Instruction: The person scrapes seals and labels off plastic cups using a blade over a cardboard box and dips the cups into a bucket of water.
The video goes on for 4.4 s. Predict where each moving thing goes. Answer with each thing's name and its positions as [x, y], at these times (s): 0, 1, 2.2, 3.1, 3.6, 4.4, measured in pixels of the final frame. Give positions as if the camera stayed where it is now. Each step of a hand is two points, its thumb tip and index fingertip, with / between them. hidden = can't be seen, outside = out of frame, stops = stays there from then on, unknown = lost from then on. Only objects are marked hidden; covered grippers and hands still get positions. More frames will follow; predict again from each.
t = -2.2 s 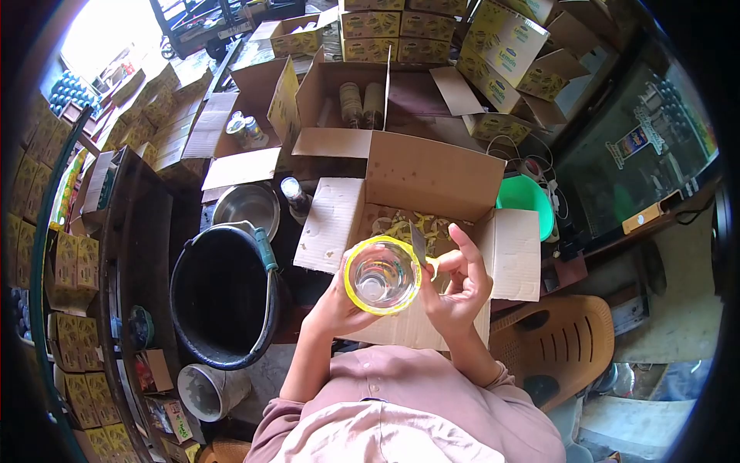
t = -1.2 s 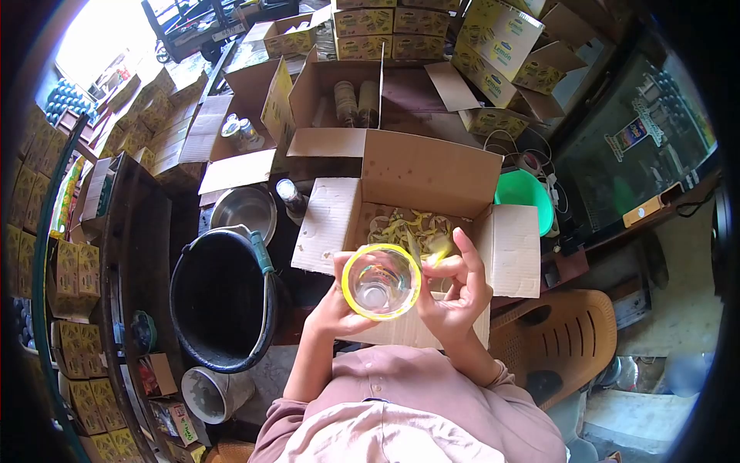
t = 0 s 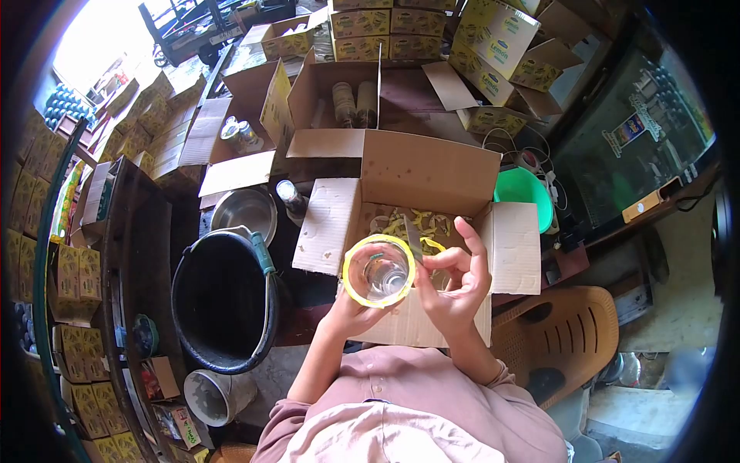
clear plastic cup with yellow rim: [380, 272] [375, 272] [382, 272] [386, 282] [375, 257] [384, 264]
left hand: [403, 298]/[381, 249] [394, 299]/[365, 248] [399, 302]/[380, 246] [393, 317]/[392, 255] [390, 282]/[374, 227] [401, 291]/[385, 241]

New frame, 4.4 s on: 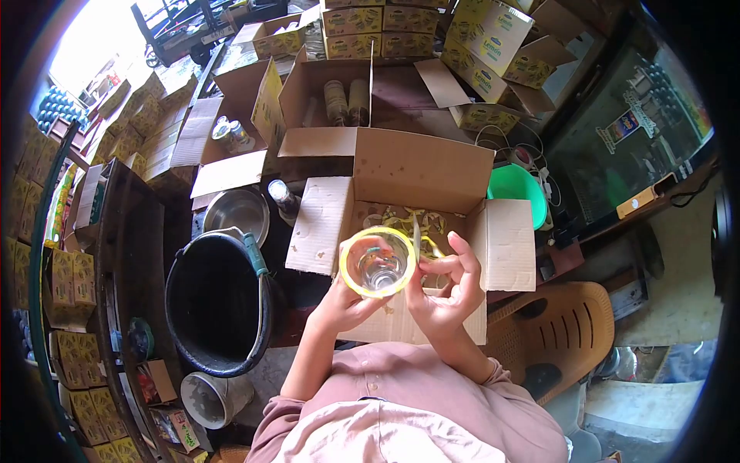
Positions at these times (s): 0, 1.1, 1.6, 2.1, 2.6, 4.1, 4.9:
left hand: [395, 291]/[379, 240] [388, 282]/[362, 230] [394, 290]/[375, 240] [395, 289]/[376, 241] [390, 294]/[377, 248] [390, 292]/[388, 260] [380, 285]/[370, 229]
right hand: [410, 265]/[453, 232] [400, 275]/[443, 240] [405, 264]/[446, 231] [406, 275]/[449, 242] [408, 271]/[448, 237] [404, 267]/[444, 235] [413, 256]/[447, 226]

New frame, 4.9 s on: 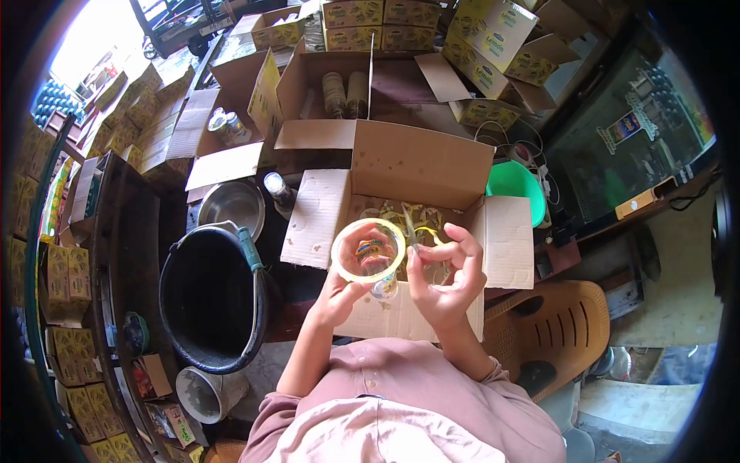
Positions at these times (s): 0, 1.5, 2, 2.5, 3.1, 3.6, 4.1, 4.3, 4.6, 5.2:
clear plastic cup with yellow rim: [372, 258] [385, 264] [381, 266] [378, 270] [381, 266] [379, 267] [381, 264] [382, 263] [384, 266] [383, 270]
small flat metal blade: [410, 229] [424, 235] [422, 244] [419, 243] [418, 249] [428, 242] [422, 243] stops
left hand: [378, 283]/[368, 225] [390, 299]/[381, 237] [401, 296]/[380, 240] [397, 305]/[380, 243] [402, 296]/[385, 238] [391, 290]/[381, 238] [395, 292]/[384, 237] [398, 293]/[387, 237] [398, 299]/[389, 242] [387, 306]/[391, 246]
right hand: [413, 254]/[449, 224] [423, 262]/[458, 219] [418, 268]/[458, 230] [416, 268]/[461, 231] [415, 275]/[461, 245] [419, 268]/[468, 234] [416, 269]/[462, 237] [416, 269]/[460, 237] [418, 265]/[460, 230] [420, 265]/[456, 226]

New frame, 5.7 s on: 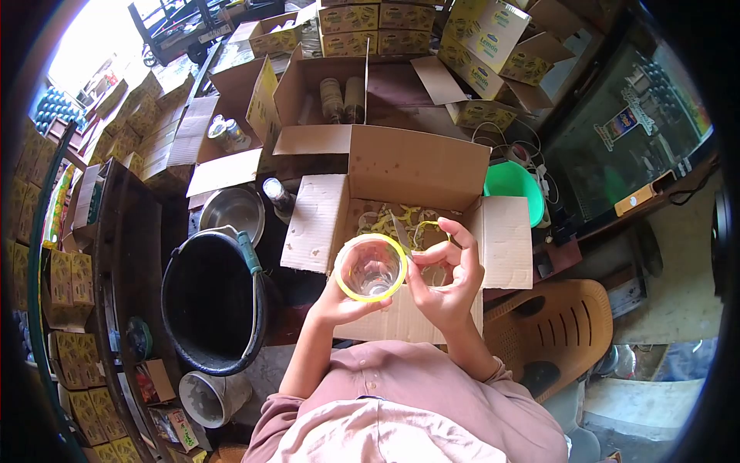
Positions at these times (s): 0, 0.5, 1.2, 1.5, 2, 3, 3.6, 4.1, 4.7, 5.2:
left hand: [391, 301]/[382, 246] [386, 307]/[370, 251] [381, 309]/[371, 245] [377, 299]/[377, 240] [373, 299]/[371, 234] [384, 304]/[368, 248] [381, 306]/[372, 247] [383, 303]/[377, 242] [393, 297]/[371, 240] [382, 305]/[369, 246]
right hand: [407, 263]/[441, 220] [405, 265]/[437, 221] [405, 268]/[434, 225] [412, 259]/[446, 222] [408, 269]/[445, 232] [405, 272]/[440, 236] [411, 270]/[438, 229] [411, 265]/[442, 224] [408, 272]/[445, 236] [408, 272]/[436, 233]

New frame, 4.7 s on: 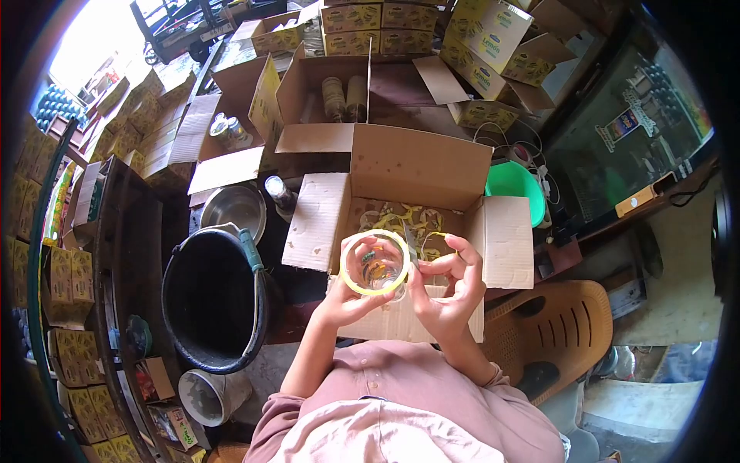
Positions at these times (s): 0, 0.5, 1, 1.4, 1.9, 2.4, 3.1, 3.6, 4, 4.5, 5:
clear plastic cup with yellow rim: [376, 266] [371, 269] [374, 269] [371, 270] [351, 273] [362, 272] [366, 279] [372, 277] [378, 280] [367, 254] [361, 249]
small flat metal blade: [410, 245] [405, 246] [407, 242] [414, 236] [412, 228] [414, 254] [390, 268] [408, 260] [393, 260] [456, 251] [456, 241]
left hand: [396, 295]/[374, 238] [385, 303]/[372, 244] [383, 302]/[379, 243] [383, 302]/[376, 242] [353, 300]/[362, 246] [375, 309]/[359, 243] [376, 316]/[365, 249] [381, 313]/[369, 246] [385, 317]/[376, 249] [379, 282]/[370, 233] [337, 233]/[364, 230]
right hand: [411, 270]/[448, 234] [410, 270]/[439, 231] [411, 267]/[438, 227] [416, 260]/[445, 226] [416, 251]/[419, 228] [435, 254]/[429, 250] [418, 266]/[410, 266] [432, 261]/[426, 257] [424, 258]/[416, 256] [442, 244]/[444, 237] [457, 256]/[460, 250]

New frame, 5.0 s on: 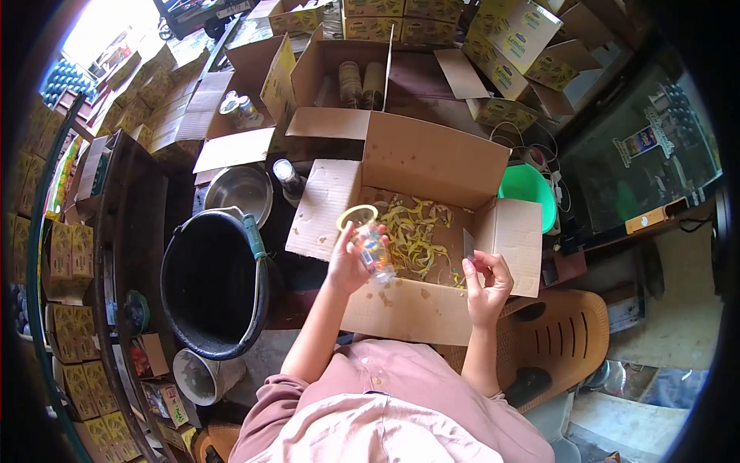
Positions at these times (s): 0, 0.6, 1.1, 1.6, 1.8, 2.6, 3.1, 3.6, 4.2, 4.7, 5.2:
clear plastic cup with yellow rim: [369, 243] [212, 244] [210, 260] [277, 167] [288, 176] stops
small flat metal blade: [468, 245] [449, 234] [437, 229] [432, 240] [425, 254] [429, 251] [281, 277] [213, 309] [212, 320] [193, 318] [185, 322]
left hand: [346, 224]/[373, 224] [205, 254]/[213, 233] [195, 247]/[213, 249] [271, 179]/[266, 163] [286, 179]/[286, 171] [294, 177]/[289, 154] [155, 198]/[155, 174] [142, 208]/[142, 195] [188, 129]/[196, 136] [180, 154]/[189, 155] [208, 131]/[206, 110]
right hand: [468, 261]/[472, 255] [450, 250]/[453, 241] [440, 248]/[443, 240] [437, 260]/[438, 252] [428, 270]/[431, 264] [426, 270]/[432, 262] [275, 296]/[284, 282] [210, 320]/[216, 314] [206, 329]/[212, 330] [186, 322]/[191, 326] [180, 325]/[182, 330]

